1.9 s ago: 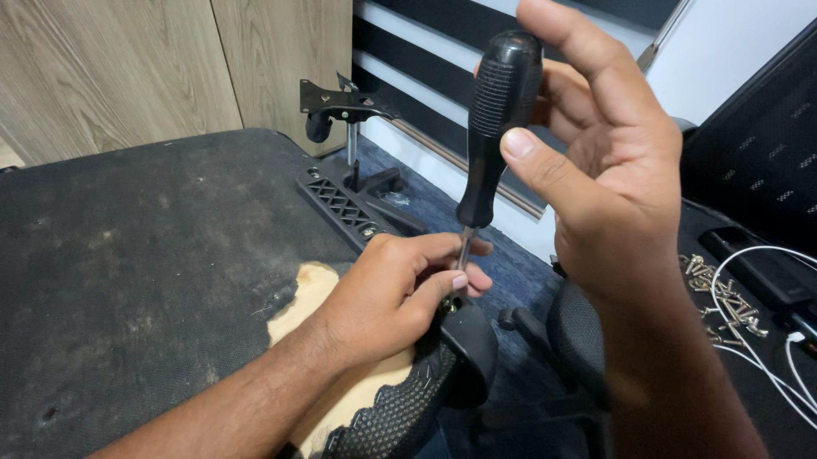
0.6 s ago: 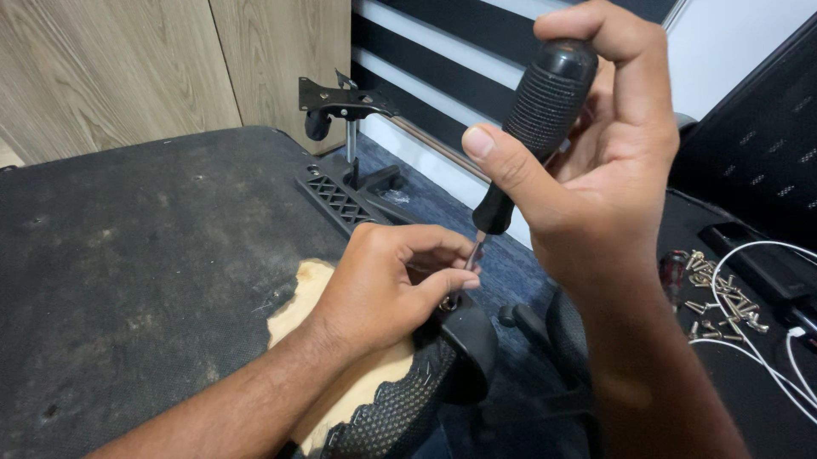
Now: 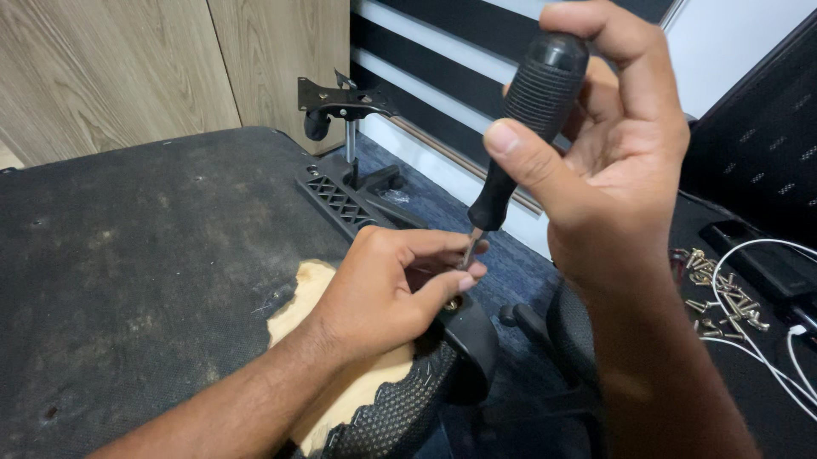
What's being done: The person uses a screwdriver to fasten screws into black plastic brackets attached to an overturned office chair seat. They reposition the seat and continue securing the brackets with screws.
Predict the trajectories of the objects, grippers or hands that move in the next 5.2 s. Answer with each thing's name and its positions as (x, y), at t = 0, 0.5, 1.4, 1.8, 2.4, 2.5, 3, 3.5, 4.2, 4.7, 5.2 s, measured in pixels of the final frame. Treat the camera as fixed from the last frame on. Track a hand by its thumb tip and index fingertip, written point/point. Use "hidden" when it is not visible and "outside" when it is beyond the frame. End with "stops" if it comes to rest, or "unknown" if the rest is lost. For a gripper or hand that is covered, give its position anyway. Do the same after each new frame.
black-handled screwdriver: (517, 150) (503, 154) (514, 152) (530, 159) (536, 157) (532, 157) (514, 149) (512, 149) (517, 138) (636, 239) (607, 325)
left hand: (466, 278)/(480, 248) (470, 273)/(490, 247) (461, 272)/(488, 246) (465, 285)/(483, 268) (459, 277)/(486, 256) (463, 283)/(482, 261) (457, 277)/(483, 256) (458, 279)/(483, 260) (450, 281)/(469, 257) (323, 281)/(347, 246) (24, 372)/outside
right hand: (495, 132)/(553, 45) (527, 144)/(535, 20) (541, 138)/(546, 24) (485, 122)/(559, 43) (493, 123)/(563, 34) (495, 125)/(561, 35) (484, 131)/(536, 32) (496, 128)/(538, 22) (510, 118)/(585, 4) (625, 202)/(668, 184) (540, 224)/(590, 245)

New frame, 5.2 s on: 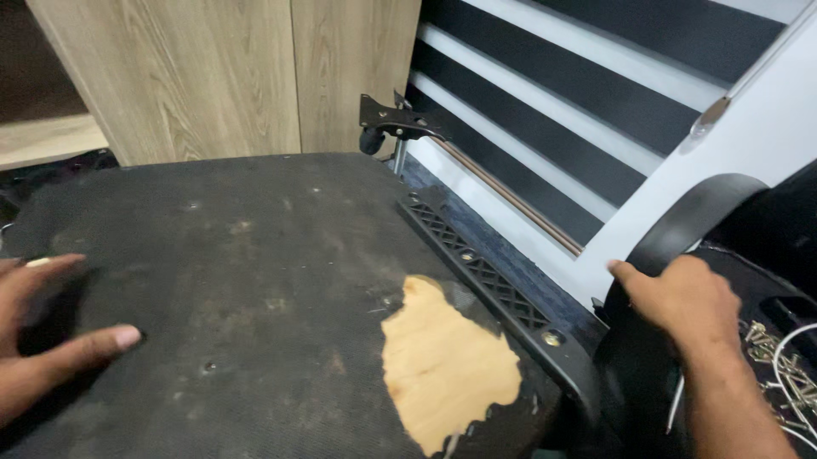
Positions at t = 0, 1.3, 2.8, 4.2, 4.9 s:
black-handled screwdriver: (680, 382) hidden hidden (660, 364) (660, 364)
black chair seat with torn fabric: (274, 306) (291, 310) (308, 316) (315, 308) (300, 304)
black armrest with lattice bracket: (483, 273) (505, 310) (502, 307) (523, 336) (510, 328)
black armrest with lattice bracket: hidden hidden hidden (153, 264) (22, 292)
left hand: (130, 337)/(71, 263) (110, 309)/(155, 311) (179, 334)/(188, 336) (160, 262)/(154, 294) (81, 243)/(113, 265)
right hand: (617, 270)/(666, 298) (499, 337)/(564, 305) (497, 334)/(547, 312) (496, 343)/(537, 348) (487, 337)/(537, 339)

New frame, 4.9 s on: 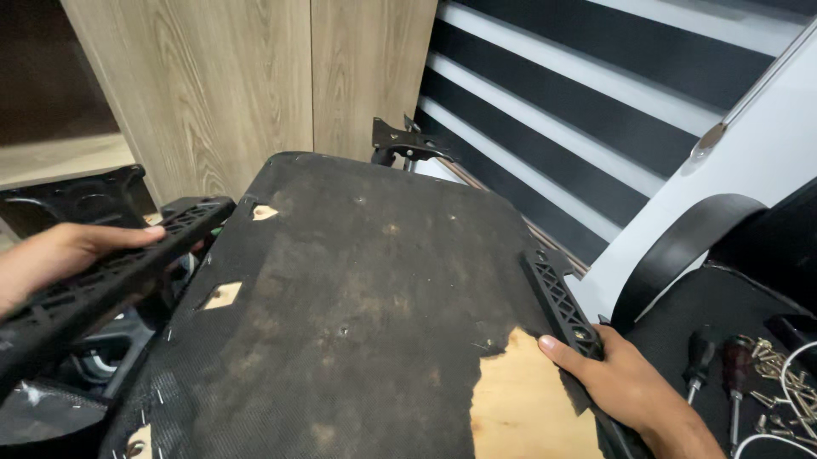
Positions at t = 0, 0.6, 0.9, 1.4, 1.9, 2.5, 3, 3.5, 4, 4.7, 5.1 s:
black chair seat with torn fabric: (357, 306) (354, 305) (357, 293) (352, 310) (345, 315) (344, 312) (346, 313) (336, 329) (337, 331) (327, 325) (346, 318)
black armrest with lattice bracket: (574, 326) (566, 319) (565, 314) (561, 324) (549, 321) (553, 319) (555, 319) (555, 330) (561, 332) (553, 328) (551, 325)
black armrest with lattice bracket: (102, 283) (180, 295) (194, 270) (189, 302) (172, 313) (162, 316) (158, 326) (142, 351) (133, 360) (140, 331) (158, 320)
left hand: (159, 239)/(183, 262) (220, 253)/(207, 246) (240, 225)/(202, 189) (239, 249)/(223, 234) (221, 287)/(210, 231) (226, 298)/(197, 240) (212, 324)/(195, 241) (205, 338)/(192, 263) (189, 343)/(183, 265) (215, 326)/(172, 265) (216, 334)/(203, 266)
right hand: (540, 339)/(577, 344) (530, 326)/(569, 332) (535, 323)/(572, 316) (540, 343)/(593, 308) (515, 337)/(594, 327) (538, 337)/(604, 319) (539, 338)/(606, 323) (545, 353)/(605, 328) (549, 352)/(610, 329) (540, 344)/(584, 323) (684, 359)/(687, 347)

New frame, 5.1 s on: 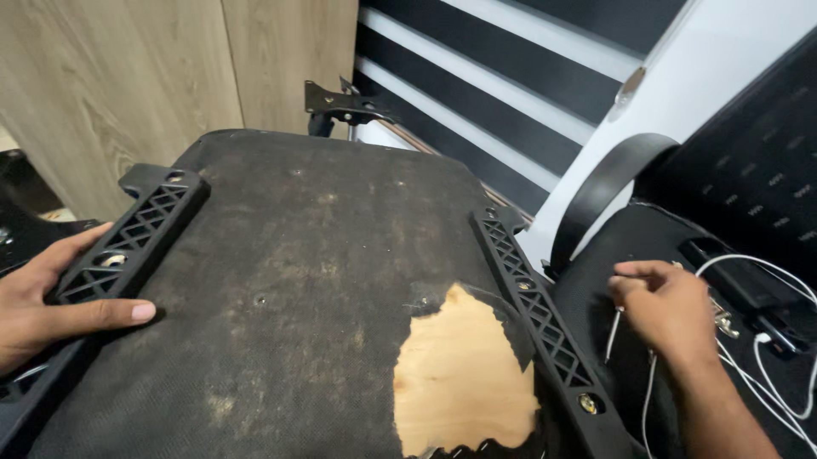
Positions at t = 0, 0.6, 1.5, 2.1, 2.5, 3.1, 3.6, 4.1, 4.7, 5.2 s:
black armrest with lattice bracket: (74, 306) (98, 285) (77, 304) (48, 308) (75, 263) (99, 283) (85, 275) (73, 278) (57, 302) (114, 277)
brass screw: hidden (700, 308) (654, 226) (26, 266) outside outside outside hidden hidden hidden
left hand: (147, 313)/(123, 243) (158, 303)/(140, 234) (161, 287)/(123, 235) (97, 257)/(117, 221) (25, 266)/(60, 246) (24, 315)/(68, 277) (50, 290)/(73, 247) outside/(19, 310) (21, 379)/(17, 363) (30, 358)/(57, 359)
right hand: (619, 283)/(621, 273) (714, 320)/(710, 305) (669, 244)/(669, 233) (47, 252)/(36, 219) outside outside outside outside (61, 260)/(30, 243) (492, 93)/(485, 82)

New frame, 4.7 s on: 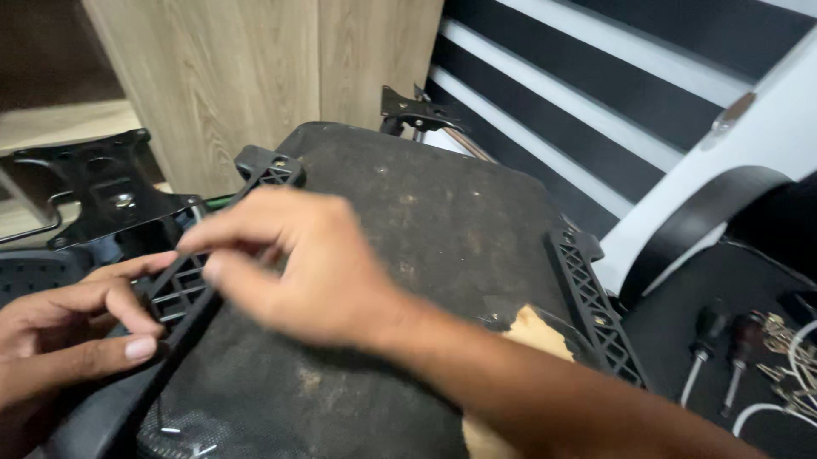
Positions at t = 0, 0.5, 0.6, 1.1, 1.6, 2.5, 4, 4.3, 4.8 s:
red and black screwdriver: (743, 346) (743, 346) (743, 346) (743, 346) (758, 372) (389, 53) outside outside outside
black armrest with lattice bracket: (179, 287) (223, 270) (225, 270) (215, 268) (215, 265) (210, 262) (127, 317) (119, 316) (120, 278)
brass screw: hidden hidden hidden hidden (147, 325) hidden (104, 334) (93, 337) (88, 336)
left hand: (145, 352)/(143, 337) (148, 332)/(167, 336) (155, 322)/(172, 330) (156, 323)/(195, 275) (139, 308)/(158, 315) (129, 324)/(147, 312) (80, 352)/(90, 321) (62, 349)/(80, 328) (72, 349)/(90, 332)
right hand: (216, 262)/(195, 244) (608, 132)/(602, 119) (683, 154)/(678, 139) (736, 322)/(753, 329) (742, 336)/(764, 328) outside outside outside outside

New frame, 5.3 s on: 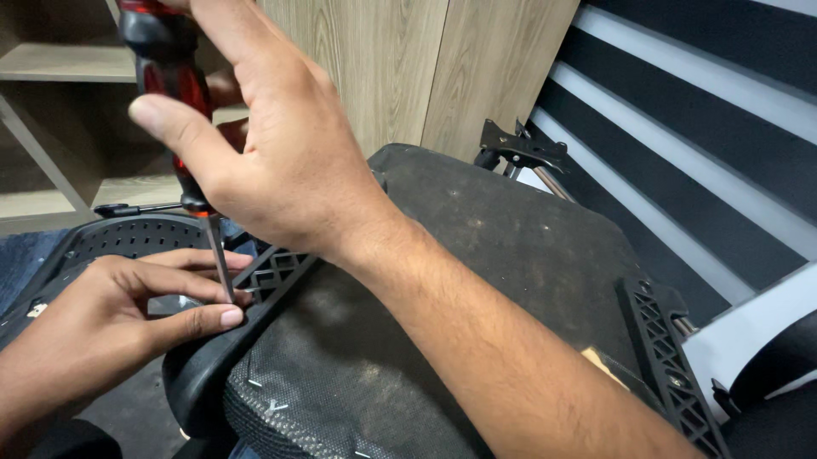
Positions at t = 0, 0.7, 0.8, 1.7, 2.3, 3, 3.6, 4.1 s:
red and black screwdriver: (176, 115) (172, 122) (165, 121) (169, 126) (196, 131) (188, 140) (196, 146) (198, 145)
left hand: (231, 320)/(235, 312) (234, 307)/(243, 277) (226, 297)/(225, 279) (225, 286)/(232, 265) (238, 302)/(245, 274) (236, 307)/(244, 284) (236, 318)/(249, 282) (230, 323)/(249, 279)
right hand: (141, 114)/outside (116, 144)/(148, 45) (112, 149)/(153, 51) (185, 127)/(156, 29) (150, 120)/(181, 69) (162, 146)/(160, 60) (191, 122)/(158, 43) (177, 111)/(158, 41)

